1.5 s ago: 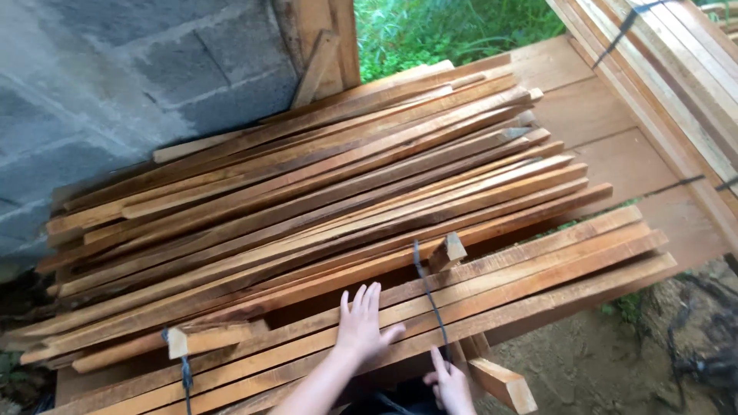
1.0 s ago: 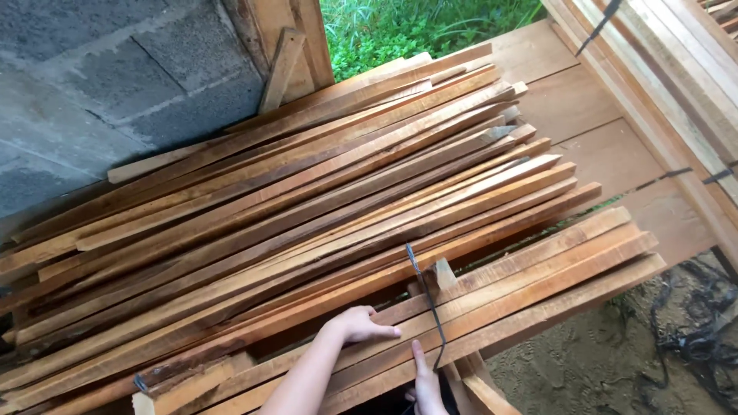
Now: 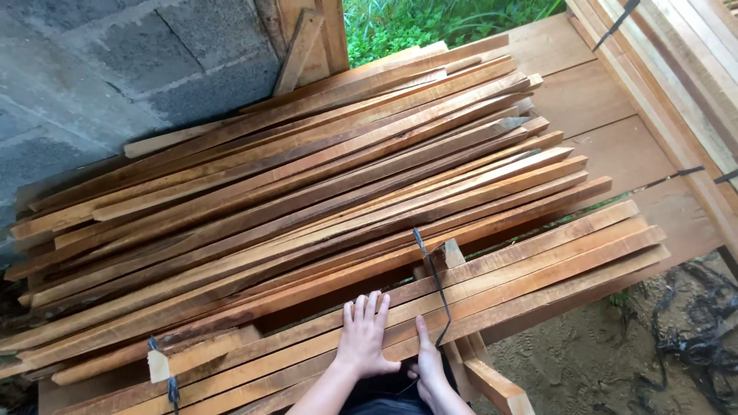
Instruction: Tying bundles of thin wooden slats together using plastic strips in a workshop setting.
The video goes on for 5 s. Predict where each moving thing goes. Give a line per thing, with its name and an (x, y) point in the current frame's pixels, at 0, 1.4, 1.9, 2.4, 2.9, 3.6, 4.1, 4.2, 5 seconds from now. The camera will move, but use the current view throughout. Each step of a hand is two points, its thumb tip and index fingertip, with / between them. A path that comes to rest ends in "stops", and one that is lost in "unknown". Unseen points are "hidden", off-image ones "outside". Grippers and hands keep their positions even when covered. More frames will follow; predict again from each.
black plastic strip: (439, 289) (407, 303) (421, 390) hidden hidden (390, 278) (377, 280) stops
left hand: (396, 363)/(383, 295) (391, 361)/(386, 295) (396, 359)/(386, 294) (415, 361)/(386, 295) (380, 284)/(369, 302) (391, 283)/(390, 290) (377, 281)/(380, 284) (372, 275)/(377, 283) (378, 285)/(381, 286)
right hand: (421, 321)/(404, 337) (406, 321)/(408, 318) (433, 397)/(431, 395) (423, 360)/(422, 358) (421, 369)/(416, 376) (416, 374)/(420, 380) (399, 348)/(394, 346) (397, 349)/(393, 360) (380, 295)/(375, 293)

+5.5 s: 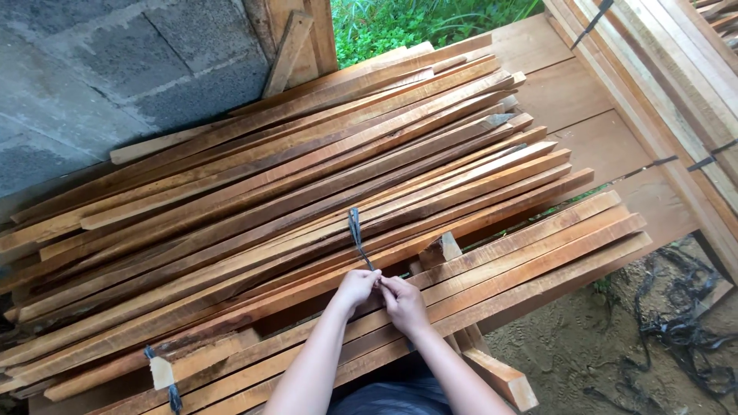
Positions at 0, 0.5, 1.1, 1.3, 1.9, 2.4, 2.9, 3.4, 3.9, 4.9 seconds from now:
black plastic strip: (375, 273) (381, 276) (381, 278) (382, 284) (384, 280) (383, 281) (386, 285) (385, 283) (386, 285) (387, 295)
left hand: (381, 273)/(383, 285) (387, 282)/(387, 285) (384, 279)/(382, 284) (384, 278)/(382, 285) (381, 265)/(390, 277) (377, 260)/(385, 271) (384, 258)/(388, 275) (385, 273)/(392, 285) (381, 269)/(390, 280) (382, 293)/(384, 288)
right hand: (381, 286)/(376, 284) (392, 277)/(390, 275) (389, 290)/(397, 289) (385, 296)/(383, 291) (387, 292)/(385, 299) (388, 291)/(383, 292) (387, 306)/(385, 304) (389, 291)/(386, 291) (386, 305)/(386, 311) (393, 305)/(400, 306)

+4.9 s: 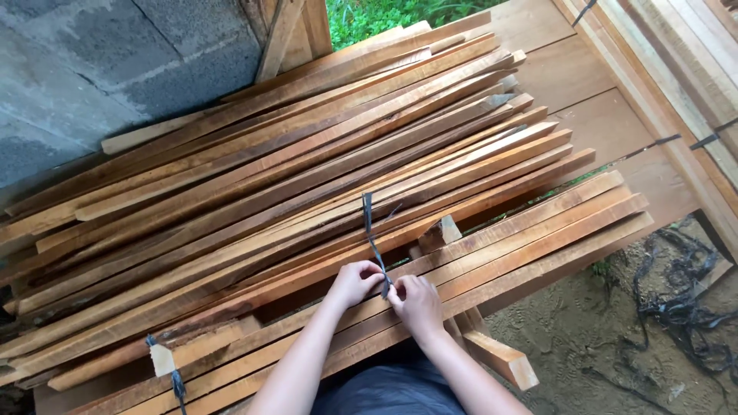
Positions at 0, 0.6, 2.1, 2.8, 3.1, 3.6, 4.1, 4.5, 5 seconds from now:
black plastic strip: (385, 281) (387, 267) (389, 268) (381, 263) (383, 277) (383, 280) (386, 266) stops
left hand: (381, 279)/(382, 274) (379, 262)/(376, 259) (382, 271)/(384, 270) (378, 254)/(380, 262) (378, 253)/(382, 264) (385, 269)/(385, 279) (384, 255)/(390, 263) (384, 256)/(389, 265) (377, 258)/(384, 266)
right hand: (391, 291)/(398, 291) (393, 278)/(391, 277) (398, 279)/(390, 272) (383, 270)/(382, 270) (386, 286)/(386, 292) (385, 288)/(384, 293) (388, 274)/(388, 277) (390, 281)/(385, 277) (395, 274)/(392, 268)

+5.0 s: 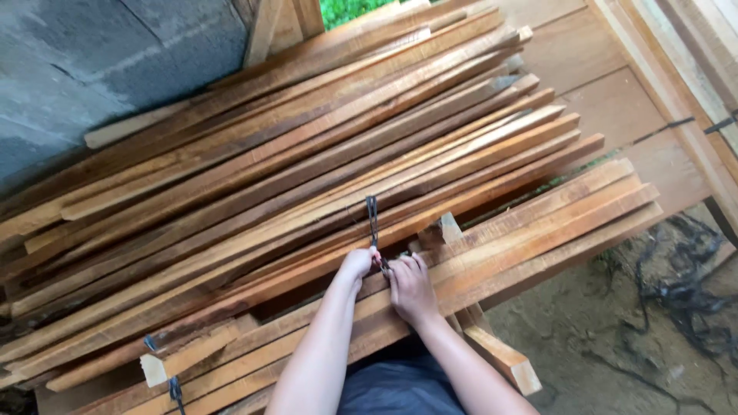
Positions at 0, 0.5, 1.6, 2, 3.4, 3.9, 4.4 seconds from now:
black plastic strip: (383, 265) (383, 263) (371, 253) (379, 259) (381, 258) (384, 265) (383, 264)
left hand: (373, 250)/(380, 258) (375, 251)/(379, 258) (369, 247)/(375, 255) (374, 268)/(382, 264) (379, 257)/(378, 258) stops
right hand: (390, 273)/(387, 266) (389, 274)/(387, 274) (375, 261)/(373, 264) (379, 265)/(373, 267) (384, 268)/(378, 255) (372, 273)/(383, 258) (387, 268)/(391, 269)

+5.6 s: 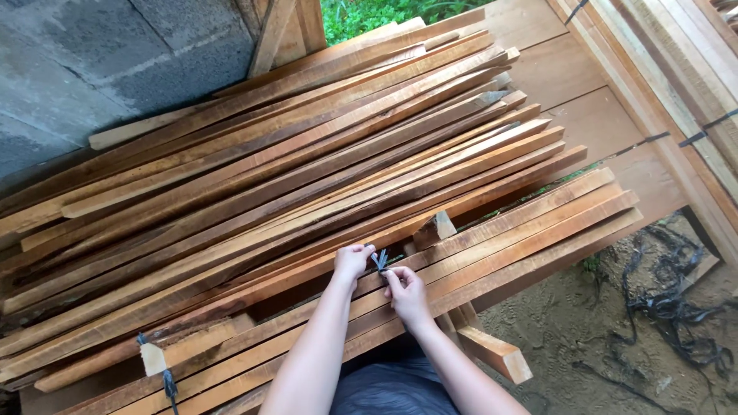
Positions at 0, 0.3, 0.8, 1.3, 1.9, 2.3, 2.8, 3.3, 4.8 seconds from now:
black plastic strip: (381, 266) (379, 265) (381, 266) (388, 275) (390, 280) (382, 267) stops
left hand: (375, 248)/(371, 252) (376, 248)/(373, 251) (378, 244)/(374, 244) (384, 267)/(383, 266) (379, 271)/(382, 270) (355, 311)/(335, 284) (341, 363)/(333, 323) (340, 356)/(332, 314) (319, 366)/(306, 337)
right hand: (388, 272)/(384, 274) (387, 271)/(381, 273) (385, 265)/(386, 257) (379, 249)/(380, 249) (376, 241)/(374, 240) (370, 300)/(389, 263) (379, 336)/(392, 287) (396, 332)/(391, 290) (305, 352)/(295, 329)

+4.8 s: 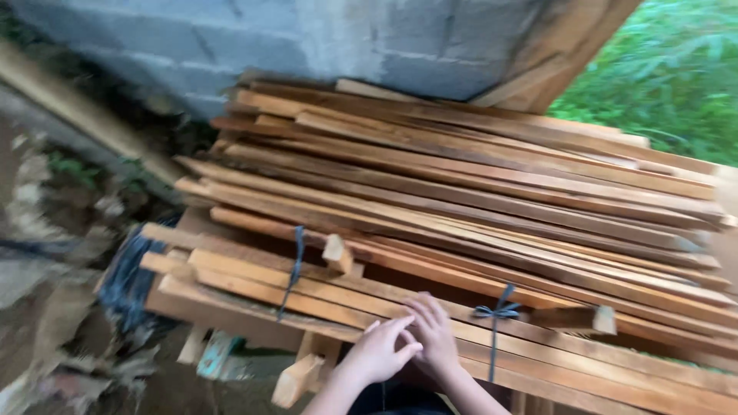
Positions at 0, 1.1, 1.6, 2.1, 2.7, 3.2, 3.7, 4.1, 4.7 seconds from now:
bundle of wooden slats: (421, 332) (421, 332) (421, 332) (421, 332) (408, 328) (405, 328) (404, 352) (388, 358) (410, 366)
black plastic strip: (497, 314) (497, 314) (497, 314) (497, 314) (497, 314) (497, 314) (495, 360) (487, 407) outside
left hand: (415, 348)/(411, 319) (251, 296)/(263, 312) (248, 302)/(278, 316) (362, 390)/(367, 391) (405, 351)/(410, 352) (396, 364)/(395, 361) (380, 379)/(389, 361) (386, 381)/(388, 375) (490, 363)/(494, 366)
right hand: (399, 330)/(402, 307) (254, 279)/(292, 283) (274, 296)/(280, 260) (420, 326)/(436, 298) (423, 313)/(439, 308) (421, 310)/(440, 303) (404, 358)/(439, 334) (405, 388)/(432, 352) outside

